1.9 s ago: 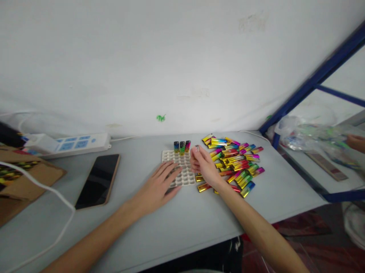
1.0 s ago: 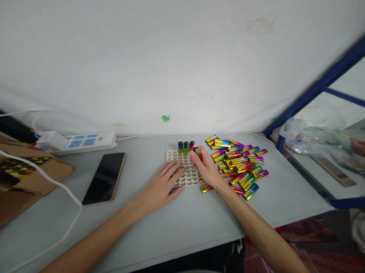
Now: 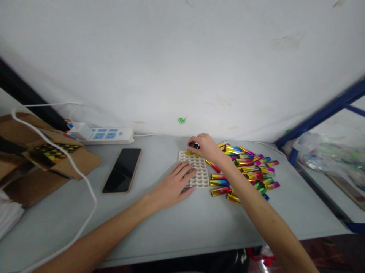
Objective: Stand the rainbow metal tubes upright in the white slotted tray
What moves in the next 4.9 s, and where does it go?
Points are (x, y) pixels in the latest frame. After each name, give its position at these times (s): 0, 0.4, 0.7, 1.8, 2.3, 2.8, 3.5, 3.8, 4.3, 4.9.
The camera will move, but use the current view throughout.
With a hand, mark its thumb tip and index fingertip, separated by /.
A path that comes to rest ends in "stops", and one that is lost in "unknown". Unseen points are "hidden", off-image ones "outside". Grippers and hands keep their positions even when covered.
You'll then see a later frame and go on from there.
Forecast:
rainbow metal tube, gold and blue: (265, 197) (265, 197) (265, 197) (264, 201) (259, 197) (258, 195) stops
right hand: (187, 149)/(187, 146) (186, 149)/(186, 147) (185, 151)/(182, 138) (259, 203)/(260, 195) (248, 201)/(249, 193) (263, 199)/(262, 193) (251, 191)/(262, 189) (249, 191)/(261, 188) (247, 188)/(255, 190) (254, 189)/(255, 188)

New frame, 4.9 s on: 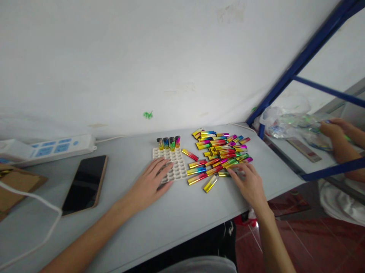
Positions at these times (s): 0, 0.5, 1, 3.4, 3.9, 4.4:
rainbow metal tube, gold and red: (197, 164) (197, 164) (197, 162) (180, 148) (164, 162) (146, 141)
left hand: (171, 181)/(175, 166) (170, 181)/(175, 166) (171, 181)/(175, 165) (172, 182)/(174, 165) (159, 158)/(159, 156) (142, 137)/(138, 136)
right hand: (229, 169)/(231, 168) (209, 164)/(206, 163) (199, 164)/(199, 161) (174, 148)/(176, 156) (163, 167)/(160, 169) (163, 172)/(160, 163)

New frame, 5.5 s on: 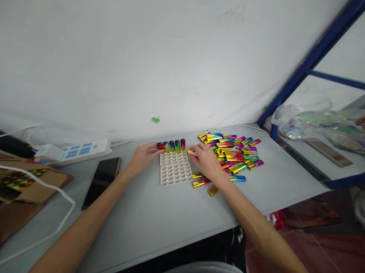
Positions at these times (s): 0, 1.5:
left hand: (166, 151)/(164, 149) (160, 163)/(164, 164)
right hand: (189, 155)/(188, 152) (187, 152)/(198, 163)

